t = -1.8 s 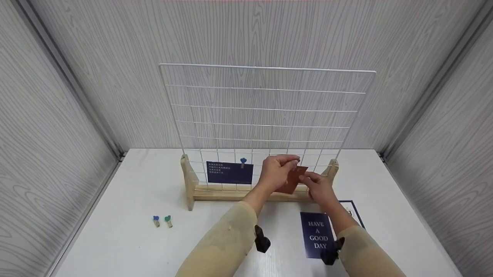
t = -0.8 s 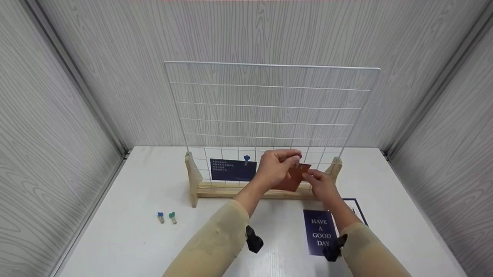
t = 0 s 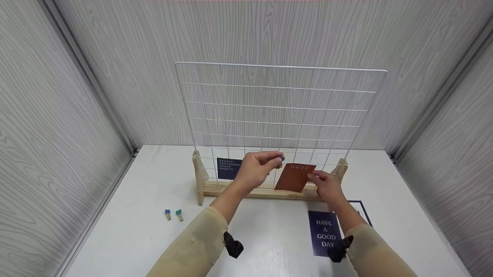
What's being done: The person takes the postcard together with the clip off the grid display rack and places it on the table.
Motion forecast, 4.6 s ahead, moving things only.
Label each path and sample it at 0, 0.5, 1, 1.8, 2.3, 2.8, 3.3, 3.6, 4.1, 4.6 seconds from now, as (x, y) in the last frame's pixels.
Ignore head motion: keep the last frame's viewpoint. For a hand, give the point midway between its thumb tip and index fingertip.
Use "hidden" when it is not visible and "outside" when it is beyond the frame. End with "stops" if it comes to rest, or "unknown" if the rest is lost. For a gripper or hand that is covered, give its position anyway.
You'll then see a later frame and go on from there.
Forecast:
orange postcard: (294, 178) (295, 178) (297, 179) (297, 193) (295, 205) (293, 217) (290, 223) (290, 224) stops
wooden clip with purple top: (281, 161) (259, 160) (249, 164) (213, 180) (195, 194) (191, 202) (187, 206) (189, 206) (190, 209) (191, 209)
left hand: (279, 154) (256, 154) (244, 158) (210, 174) (193, 186) (189, 195) (187, 198) (188, 199) stops
right hand: (305, 169) (306, 169) (309, 170) (308, 183) (305, 193) (302, 203) (300, 208) (300, 210) stops

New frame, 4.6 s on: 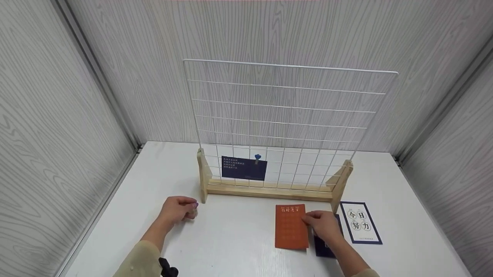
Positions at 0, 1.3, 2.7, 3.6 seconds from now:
left hand: (192, 200) (192, 197) (221, 162) (253, 156)
right hand: (301, 212) (304, 213) (292, 187) (272, 172)

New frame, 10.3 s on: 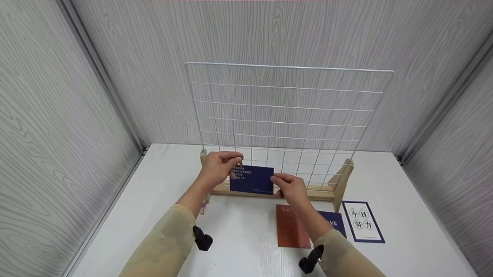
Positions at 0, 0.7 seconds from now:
wooden clip with blue top: (240, 162) (231, 166)
left hand: (238, 154) (228, 159)

